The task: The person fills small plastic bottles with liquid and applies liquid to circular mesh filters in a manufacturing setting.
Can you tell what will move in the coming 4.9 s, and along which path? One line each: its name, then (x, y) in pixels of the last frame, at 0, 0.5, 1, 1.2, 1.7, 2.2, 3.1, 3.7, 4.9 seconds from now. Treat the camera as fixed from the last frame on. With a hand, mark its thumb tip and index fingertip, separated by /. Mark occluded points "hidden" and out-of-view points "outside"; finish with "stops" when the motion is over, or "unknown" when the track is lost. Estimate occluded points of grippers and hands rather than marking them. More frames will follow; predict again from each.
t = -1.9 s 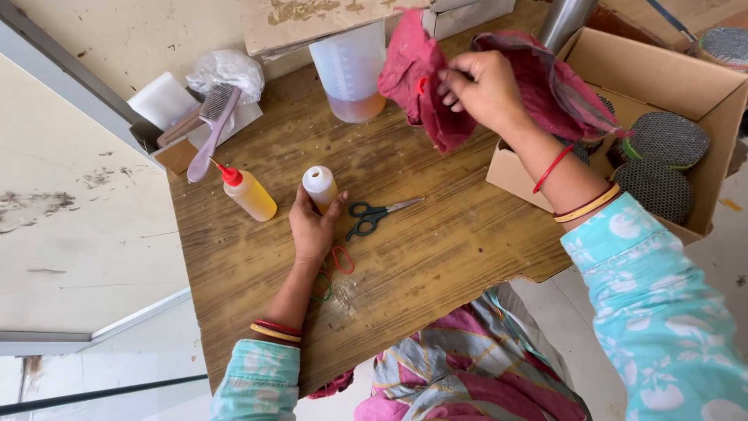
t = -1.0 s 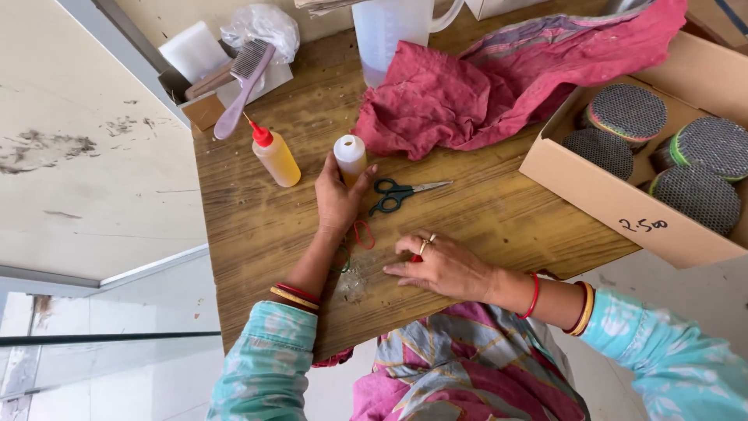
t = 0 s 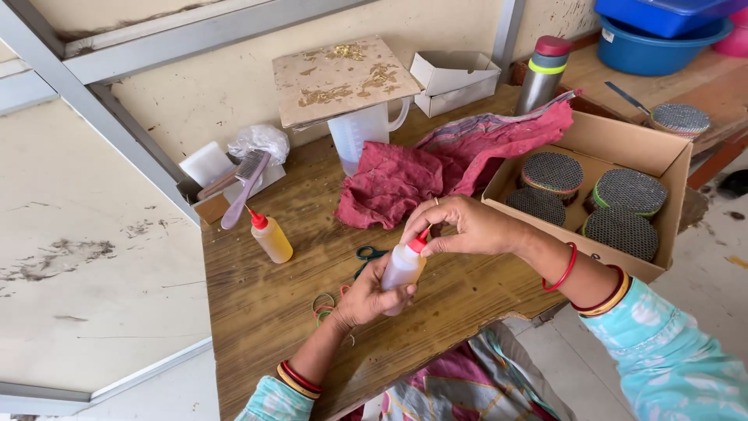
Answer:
translucent plastic squeeze bottle: (401, 271) (412, 296) (417, 267) (422, 258) (438, 299) (431, 261) (471, 230) stops
red nozzle cap: (417, 243) (421, 254) (424, 226) (432, 234) (445, 255) (434, 241) (477, 211) (478, 204) (478, 204)
dark red cloth rag: (442, 164) (442, 164) (442, 164) (442, 164) (442, 164) (442, 164) (433, 169) (442, 179) (416, 187)
teal-handled scissors: (370, 256) (370, 256) (370, 256) (370, 256) (370, 256) (370, 256) (370, 256) (368, 276) (402, 249)
left hand: (411, 291)/(416, 266) (423, 295)/(434, 279) (435, 275)/(435, 259) (439, 282)/(441, 261) (452, 302)/(458, 283) (447, 284)/(448, 267) (360, 220)/(350, 204) (360, 206)/(360, 212) (375, 204)/(372, 200)
right hand: (424, 255)/(407, 239) (429, 270)/(416, 254) (434, 245)/(427, 224) (436, 258)/(433, 244) (447, 263)/(425, 247) (437, 258)/(430, 243) (474, 214)/(469, 203) (368, 282)/(353, 258) (413, 241)/(396, 244)

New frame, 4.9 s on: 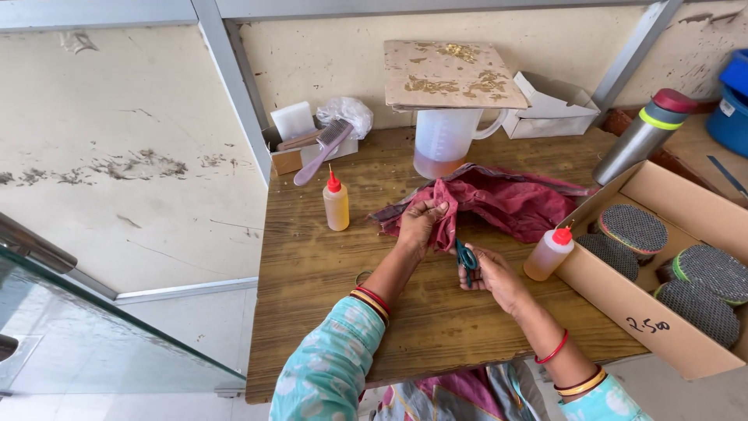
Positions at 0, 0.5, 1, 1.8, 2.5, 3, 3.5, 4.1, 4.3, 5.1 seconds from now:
teal-handled scissors: (464, 255) (470, 270) (486, 245) (488, 259) (501, 267) (504, 271) (500, 276) (476, 299) (474, 305) (492, 295)
left hand: (444, 205)/(442, 201) (441, 205)/(438, 206) (451, 208)/(458, 207) (458, 222)/(458, 218) (431, 195)/(431, 179) (468, 236)/(480, 228) (461, 210)/(461, 203) (486, 237)/(500, 238) (483, 245)/(497, 255) (510, 369)/(524, 345)
right hand: (476, 251)/(456, 250) (475, 274)/(460, 277) (508, 250)/(476, 259) (501, 260)/(478, 275) (528, 276)/(494, 292) (537, 274)/(503, 295) (529, 284)/(495, 301) (478, 316)/(481, 295) (482, 323)/(481, 297) (521, 337)/(519, 338)

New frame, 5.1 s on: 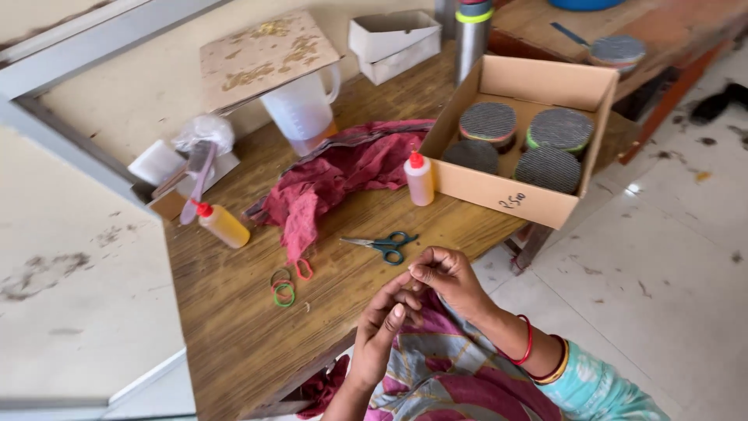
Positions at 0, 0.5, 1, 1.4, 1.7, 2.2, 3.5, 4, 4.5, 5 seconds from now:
translucent plastic squeeze bottle: (420, 181) (420, 181) (416, 189) (406, 196) (402, 273) (371, 353) (261, 407) (255, 394) (280, 400) (363, 381)
red nozzle cap: (416, 159) (416, 159) (410, 169) (410, 183) (430, 293) (405, 366) (294, 402) (290, 392) (316, 404) (401, 384)
dark red cloth rag: (333, 173) (333, 173) (333, 173) (333, 173) (333, 173) (333, 173) (333, 173) (294, 141) (564, 333) (528, 380)
round mesh-topped bristle bundle: (547, 171) (526, 176) (527, 170) (525, 157) (485, 315) (441, 387) (285, 230) (508, 128) (653, 340) (431, 375)
left hand: (399, 305)/(411, 277) (384, 216)/(422, 210) (392, 199)/(424, 180) (388, 199)/(410, 187) (375, 288)/(408, 267) (357, 371)/(373, 339) outside/(269, 377) (253, 404)/(272, 359) (262, 411)/(294, 373) (358, 395)/(372, 361)
right hand: (415, 270)/(415, 272) (507, 186)/(525, 145) (517, 190)/(525, 144) (510, 195)/(528, 122) (491, 362)/(466, 284) outside/(423, 358) (298, 243)/(292, 202) (485, 168)/(463, 110) (660, 416)/(629, 291) (448, 415)/(429, 342)

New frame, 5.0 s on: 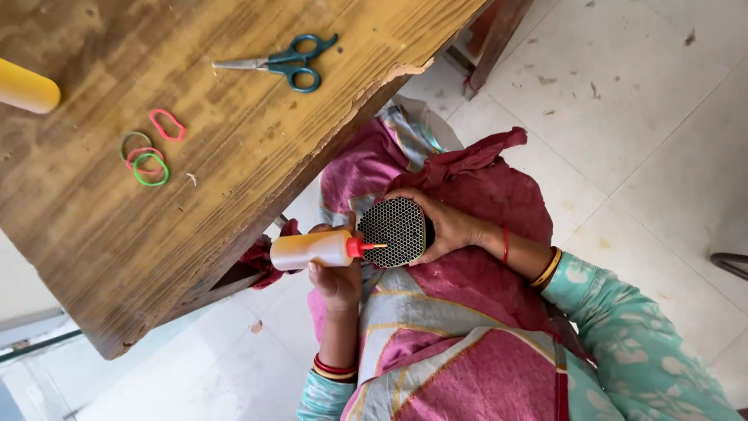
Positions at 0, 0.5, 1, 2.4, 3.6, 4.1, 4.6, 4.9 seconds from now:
translucent plastic squeeze bottle: (311, 250) (321, 243) (339, 271) (396, 285) (397, 292) stops
red nozzle cap: (356, 247) (364, 225) (378, 259) (415, 244) (417, 250) stops
left hand: (311, 265)/(323, 227) (333, 250)/(321, 222) (354, 287)/(350, 244) (427, 263)/(411, 253) (428, 273)/(412, 260) stops

